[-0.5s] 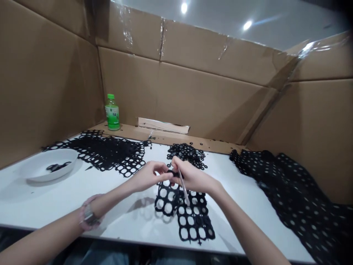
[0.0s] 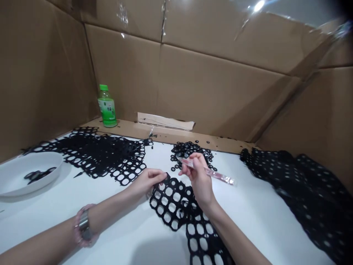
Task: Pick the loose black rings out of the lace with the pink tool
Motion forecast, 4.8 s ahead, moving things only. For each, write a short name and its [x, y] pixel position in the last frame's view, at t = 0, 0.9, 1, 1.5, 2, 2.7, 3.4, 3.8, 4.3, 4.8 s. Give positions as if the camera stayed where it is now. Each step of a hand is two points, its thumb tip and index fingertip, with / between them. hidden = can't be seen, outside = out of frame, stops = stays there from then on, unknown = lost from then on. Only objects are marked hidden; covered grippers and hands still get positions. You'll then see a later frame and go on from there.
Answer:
pink tool: [208, 172] [193, 181] [194, 181] [195, 178] [199, 188] [217, 184] [188, 206] [196, 204] [212, 170] [226, 169]
black rubber lace strip: [189, 213] [183, 213] [183, 213] [183, 213] [183, 214] [186, 212] [189, 221] [190, 218] [196, 202] [186, 207]
left hand: [170, 175]/[166, 183] [165, 175]/[162, 181] [165, 175]/[162, 181] [165, 177]/[163, 180] [164, 179]/[163, 183] [167, 178]/[164, 181] [173, 183]/[171, 183] [156, 153]/[155, 158] [193, 148]/[190, 149] [196, 169]/[194, 163]
right hand: [198, 156]/[192, 158] [176, 179]/[178, 186] [176, 179]/[178, 187] [178, 176]/[181, 185] [174, 184]/[179, 192] [197, 166]/[189, 160] [174, 182]/[186, 187] [179, 181]/[192, 184] [201, 162]/[211, 169] [205, 164]/[214, 166]

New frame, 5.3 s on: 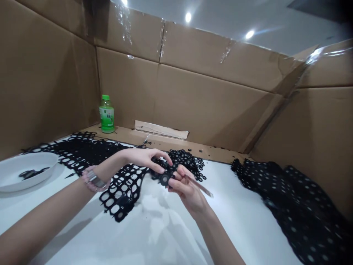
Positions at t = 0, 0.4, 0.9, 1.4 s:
pink tool: [199, 185] [194, 193] [201, 185] [193, 187]
black rubber lace strip: [135, 180] [151, 194] [151, 184] [151, 193]
left hand: [165, 172]/[173, 163] [174, 176]/[161, 182] [159, 155]/[149, 165] [173, 171]/[165, 178]
right hand: [171, 180]/[183, 177] [173, 175]/[186, 178] [183, 173]/[192, 173] [178, 173]/[189, 175]

